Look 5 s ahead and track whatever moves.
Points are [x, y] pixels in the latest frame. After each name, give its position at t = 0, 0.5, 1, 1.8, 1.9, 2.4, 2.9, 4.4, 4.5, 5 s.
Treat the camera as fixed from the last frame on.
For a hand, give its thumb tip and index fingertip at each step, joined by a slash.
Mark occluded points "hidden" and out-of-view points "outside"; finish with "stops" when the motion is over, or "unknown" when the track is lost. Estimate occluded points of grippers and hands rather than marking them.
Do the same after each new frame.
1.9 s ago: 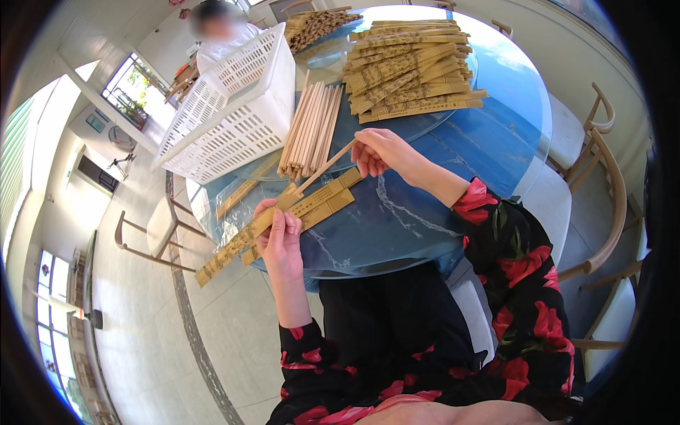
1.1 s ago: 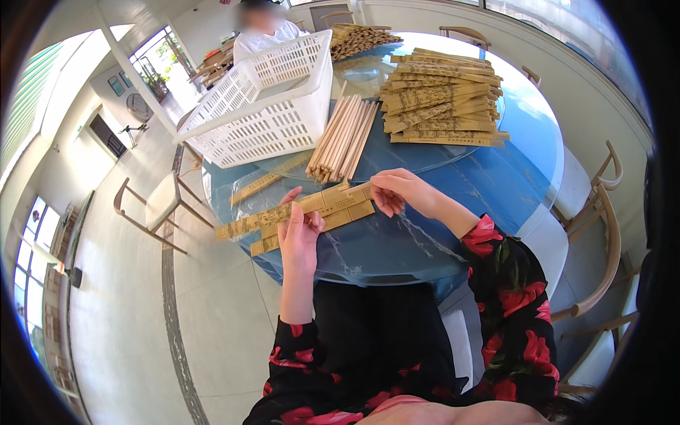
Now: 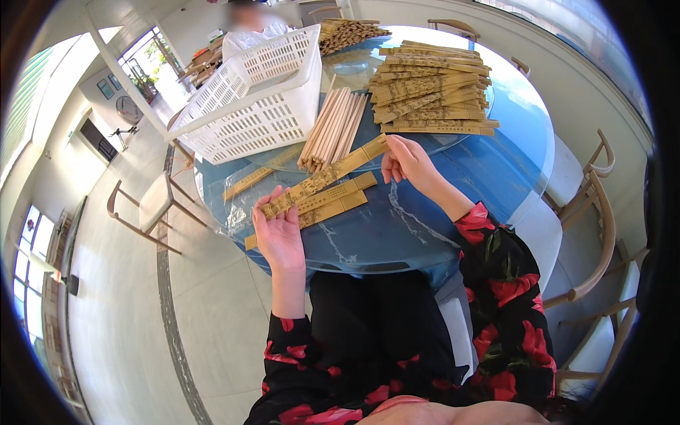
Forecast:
printed tan paper chopstick sleeve: [324, 177] [324, 175] [319, 184] [317, 181] [321, 176] [417, 78] [429, 74] hidden hidden hidden
printed tan paper chopstick sleeve: [310, 218] [310, 218] [310, 218] [310, 218] [310, 218] hidden hidden [284, 227] [286, 226] [301, 207]
left hand: [254, 211]/[264, 198] [248, 212]/[257, 201] [248, 215]/[252, 204] [250, 211]/[250, 195] [257, 207]/[257, 192] [283, 205]/[288, 194] [290, 203]/[297, 194] [319, 214]/[320, 203] [318, 213]/[320, 203] [323, 199]/[324, 192]
right hand: [388, 136]/[375, 156] [388, 131]/[345, 138] [381, 147]/[362, 152] [375, 140]/[362, 147] [374, 141]/[363, 154] [451, 65]/[443, 73] [454, 74]/[448, 69] [350, 179]/[355, 178] [350, 177]/[355, 177] [351, 169]/[351, 185]

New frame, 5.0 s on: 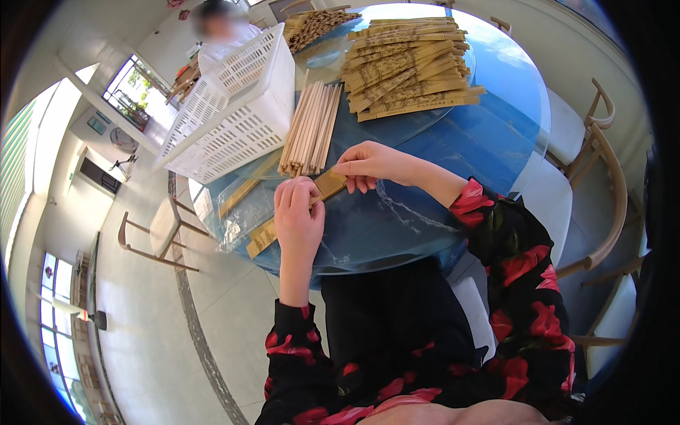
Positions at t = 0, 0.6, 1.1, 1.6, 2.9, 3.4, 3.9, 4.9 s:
printed tan paper chopstick sleeve: [292, 210] [290, 210] [292, 216] [294, 218] [293, 218] [295, 217] [295, 228] [297, 227]
left hand: [313, 199]/[311, 192] [328, 202]/[320, 196] [338, 206]/[329, 185] [340, 208]/[331, 188] [338, 206]/[331, 187] [340, 206]/[334, 187] [342, 206]/[334, 186] [337, 208]/[328, 191]
right hand: [334, 164]/[339, 180] [343, 182]/[343, 189] [346, 191]/[348, 191] [347, 194]/[346, 192] [346, 191]/[349, 194] [347, 194]/[351, 198] stops

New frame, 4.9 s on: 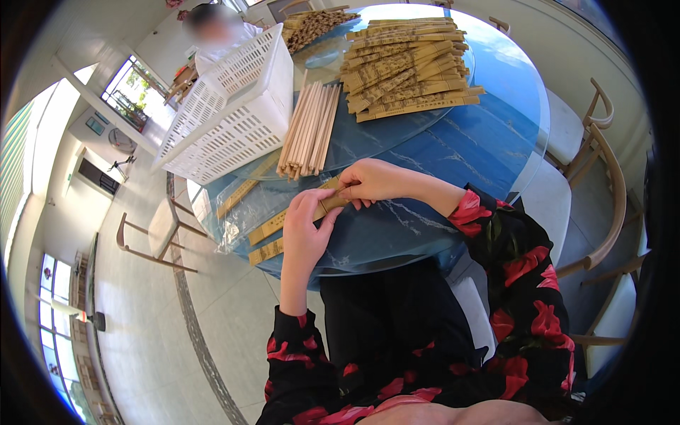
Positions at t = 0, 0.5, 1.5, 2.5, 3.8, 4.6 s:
printed tan paper chopstick sleeve: [296, 228] [295, 231] [290, 234] [287, 228] [280, 236] [290, 215]
wooden chopstick: hidden hidden [382, 89] [371, 126] [336, 175] hidden
left hand: [336, 209]/[327, 193] [336, 208]/[327, 193] [326, 202]/[315, 188] [317, 200]/[306, 188] [305, 196]/[302, 196] [318, 202]/[309, 184]
right hand: [342, 196]/[346, 201] [343, 165]/[337, 163] [435, 60]/[436, 65] [413, 77]/[410, 82] [352, 157]/[350, 164] [340, 171]/[349, 185]

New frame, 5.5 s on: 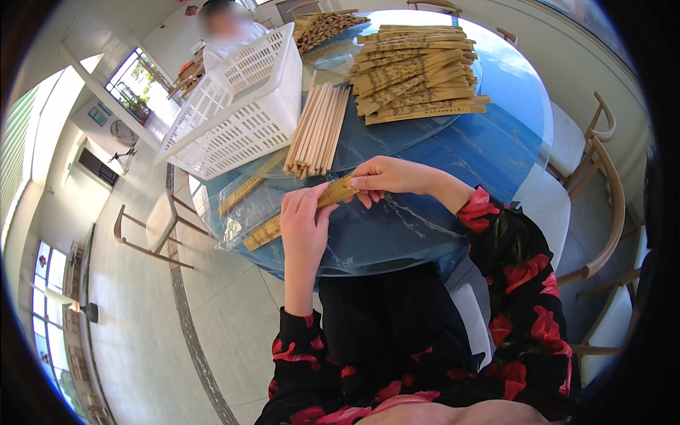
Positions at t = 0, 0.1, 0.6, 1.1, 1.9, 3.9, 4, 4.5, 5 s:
printed tan paper chopstick sleeve: [297, 214] [297, 214] [296, 218] [298, 217] [298, 219] [292, 223] [293, 223] [284, 228] [284, 229]
wooden chopstick: hidden hidden hidden hidden [348, 124] [383, 140] [384, 140] [354, 154] [338, 172]
left hand: [331, 204]/[324, 186] [332, 205]/[326, 186] [340, 208]/[335, 190] [349, 213]/[346, 193] [341, 211]/[337, 192] [329, 206]/[324, 189] [329, 206]/[324, 189] [317, 202]/[310, 186] [318, 203]/[310, 188]
right hand: [349, 182]/[350, 198] [350, 184]/[353, 200] [349, 186]/[359, 194] [341, 172]/[333, 161] [349, 172]/[339, 156] [424, 81]/[420, 93] [423, 82]/[418, 94] [391, 103]/[385, 121] [363, 139]/[357, 151]

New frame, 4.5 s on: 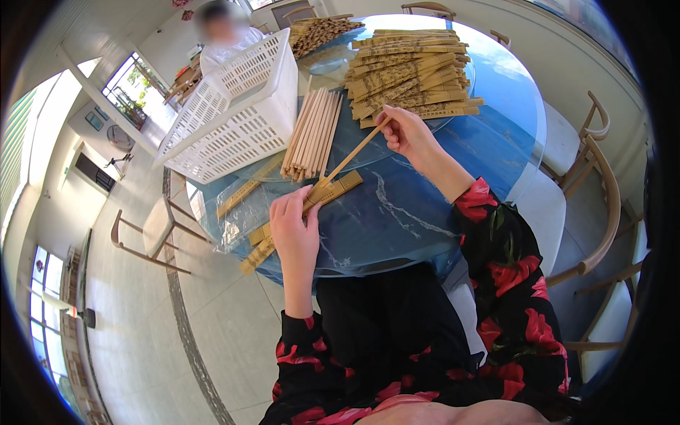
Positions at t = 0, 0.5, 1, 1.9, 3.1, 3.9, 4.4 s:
printed tan paper chopstick sleeve: [282, 231] [281, 232] [282, 230] [272, 184] [272, 204] stops
wooden chopstick: [350, 157] [335, 174] [334, 182] hidden hidden hidden hidden
left hand: [314, 204]/[306, 189] [315, 206]/[307, 190] [316, 207]/[311, 191] [295, 199]/[297, 197] [278, 209]/[280, 213] [281, 210]/[284, 211] [285, 211]/[290, 211]
right hand: [386, 107]/[380, 124] [358, 142]/[352, 154] [351, 166]/[354, 165] [347, 166]/[347, 168] [346, 192]/[330, 188] [340, 198]/[318, 193] [342, 195]/[323, 195]

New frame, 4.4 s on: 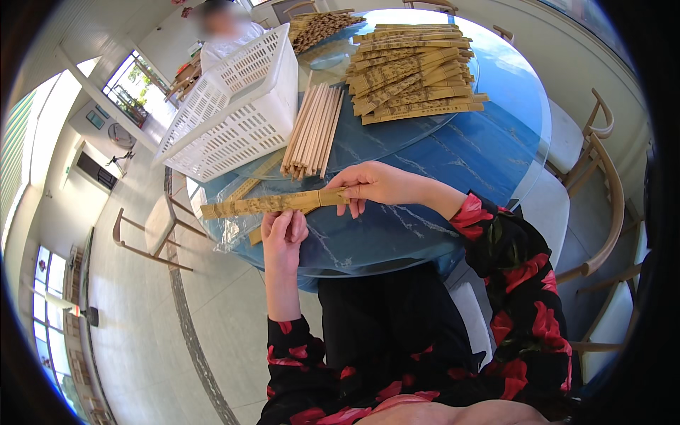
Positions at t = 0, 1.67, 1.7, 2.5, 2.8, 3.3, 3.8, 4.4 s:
printed tan paper chopstick sleeve: [275, 203] [270, 216] [268, 217] [331, 163] [392, 95] [399, 80] hidden hidden
left hand: [285, 210]/[290, 210] [282, 203]/[299, 194] [282, 204]/[299, 193] [271, 206]/[278, 187] [275, 206]/[281, 188] [278, 209]/[286, 194] [317, 203]/[316, 195] [336, 191]/[334, 184]
right hand: [342, 193]/[324, 194] [339, 192]/[333, 194] [337, 191]/[332, 193] [349, 139]/[349, 152] [413, 80]/[407, 90] [413, 91]/[412, 80] [386, 123]/[379, 118] [357, 161]/[342, 153]

